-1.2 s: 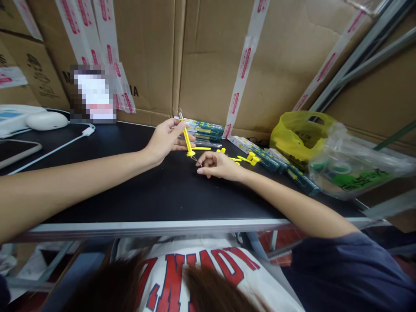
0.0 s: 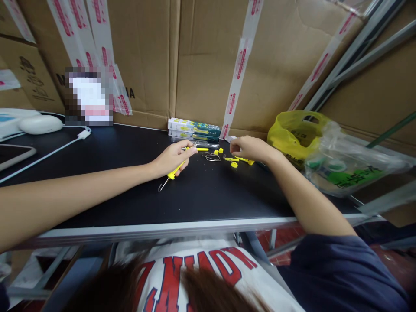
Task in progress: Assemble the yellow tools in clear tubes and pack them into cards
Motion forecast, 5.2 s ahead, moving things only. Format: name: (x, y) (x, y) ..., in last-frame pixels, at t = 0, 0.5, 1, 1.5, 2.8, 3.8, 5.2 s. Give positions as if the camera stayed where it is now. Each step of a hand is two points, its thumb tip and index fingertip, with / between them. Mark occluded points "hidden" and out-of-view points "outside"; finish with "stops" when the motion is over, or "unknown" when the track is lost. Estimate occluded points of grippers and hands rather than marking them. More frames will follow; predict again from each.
short yellow plastic stem: (231, 159) (231, 159) (230, 153) (207, 169) (209, 159) (202, 164) (200, 156)
left hand: (198, 149)/(194, 154) (198, 150)/(195, 155) (199, 153)/(195, 157) (199, 153)/(195, 159) (198, 157)/(193, 163) (198, 157)/(192, 164) (199, 157)/(191, 166)
right hand: (235, 155)/(233, 154) (236, 159)/(233, 159) (236, 153)/(234, 152) (214, 169)/(214, 167) (203, 159)/(212, 162) (199, 152)/(206, 163) (200, 157)/(204, 163)

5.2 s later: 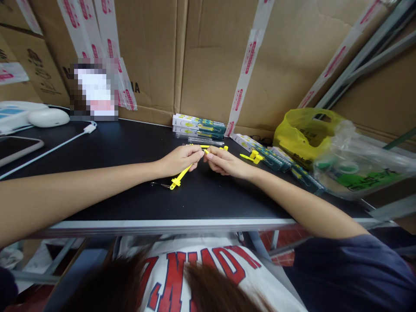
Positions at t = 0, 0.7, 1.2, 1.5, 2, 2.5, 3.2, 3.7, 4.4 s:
yellow rod with metal hook: (184, 173) (185, 173) (185, 172) (184, 173) (184, 171) (185, 171) (180, 172) (185, 172) (189, 158)
short yellow plastic stem: (207, 153) (207, 154) (207, 154) (209, 155) (208, 155) (206, 156) (207, 158) (213, 155) (197, 130)
left hand: (204, 154)/(196, 163) (205, 153)/(198, 163) (205, 154)/(198, 162) (205, 153)/(198, 162) (204, 154)/(199, 162) (205, 153)/(199, 163) (207, 156)/(199, 168) (208, 158)/(206, 170) (195, 137)/(196, 140)
right hand: (206, 155)/(209, 161) (205, 156)/(208, 162) (206, 155)/(209, 163) (207, 155)/(209, 163) (206, 154)/(209, 162) (203, 159)/(208, 164) (207, 160)/(212, 162) (216, 150)/(211, 150) (221, 142)/(216, 139)

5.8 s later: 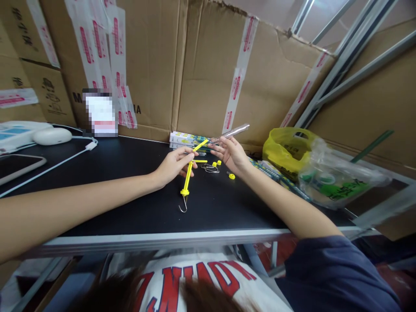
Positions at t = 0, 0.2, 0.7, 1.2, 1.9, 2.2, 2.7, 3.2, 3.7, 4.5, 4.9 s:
yellow rod with metal hook: (188, 176) (189, 178) (188, 183) (185, 179) (184, 179) (189, 179) (200, 168) (199, 166) (199, 163) (209, 153) (207, 152)
short yellow plastic stem: (201, 146) (203, 148) (206, 150) (208, 149) (208, 150) (208, 148) (218, 139) (217, 139) (218, 133) (228, 122) (225, 120)
clear plastic tube: (229, 133) (229, 135) (220, 135) (213, 137) (215, 136) (214, 137) (221, 132) (219, 133) (215, 136) (224, 126) (217, 135)
left hand: (197, 155)/(196, 156) (198, 158)/(198, 159) (203, 163)/(200, 163) (202, 162)/(188, 158) (204, 163)/(187, 159) (205, 165)/(193, 161) (205, 171)/(199, 171) (203, 169)/(198, 169) (202, 166)/(195, 167) (204, 174)/(199, 173) (205, 170)/(198, 172)
right hand: (219, 137)/(223, 140) (217, 138)/(222, 140) (210, 147)/(212, 143) (205, 153)/(205, 148) (204, 158)/(201, 149) (206, 155)/(202, 145) (213, 147)/(210, 139) (210, 149)/(207, 141) (205, 156)/(201, 146) (214, 144)/(212, 136) (208, 151)/(205, 143)

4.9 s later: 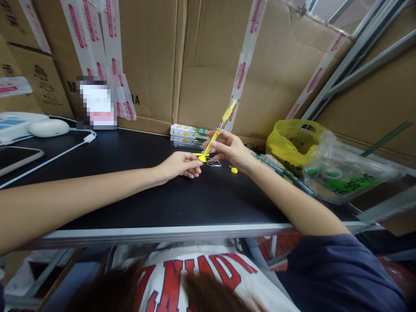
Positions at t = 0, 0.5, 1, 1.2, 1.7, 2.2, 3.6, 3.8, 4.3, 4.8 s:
yellow rod with metal hook: (210, 145) (210, 143) (209, 146) (210, 146) (208, 147) (199, 144) (181, 152) stops
short yellow plastic stem: (229, 110) (235, 108) (236, 114) (234, 116) (232, 117) (228, 134) (211, 157) stops
clear plastic tube: (222, 125) (220, 129) (220, 134) (220, 134) (217, 136) (210, 140) (192, 153) stops
left hand: (207, 164)/(200, 166) (205, 159)/(200, 164) (204, 161)/(199, 166) (204, 162)/(198, 167) (204, 152)/(196, 165) (192, 143)/(192, 153) (173, 141)/(169, 153) stops
right hand: (211, 144)/(208, 135) (209, 149)/(204, 138) (207, 153)/(203, 145) (207, 153)/(203, 147) (201, 154)/(198, 150) (217, 152)/(213, 147) (231, 167)/(228, 165) (231, 166)/(227, 165) (219, 163)/(224, 154) (219, 163)/(224, 154)

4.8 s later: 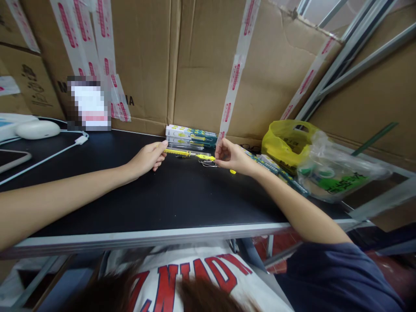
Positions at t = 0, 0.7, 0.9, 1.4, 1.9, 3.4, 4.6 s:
yellow end cap: hidden hidden hidden hidden (246, 163) (212, 147) (210, 154)
right hand: (215, 163)/(220, 154) (212, 162)/(213, 156) (213, 161)/(214, 156) (213, 155)/(215, 151) (247, 163)/(249, 159) (216, 148)/(225, 145) (213, 145)/(214, 151)

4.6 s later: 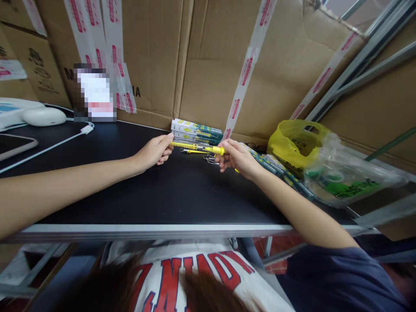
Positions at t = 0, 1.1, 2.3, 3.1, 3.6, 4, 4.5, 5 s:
right hand: (221, 142)/(221, 148) (222, 149)/(224, 141) (221, 143)/(223, 150) (221, 152)/(221, 146) (221, 151)/(223, 150) (221, 152)/(223, 148) (220, 152)/(223, 151) (229, 156)/(227, 152)

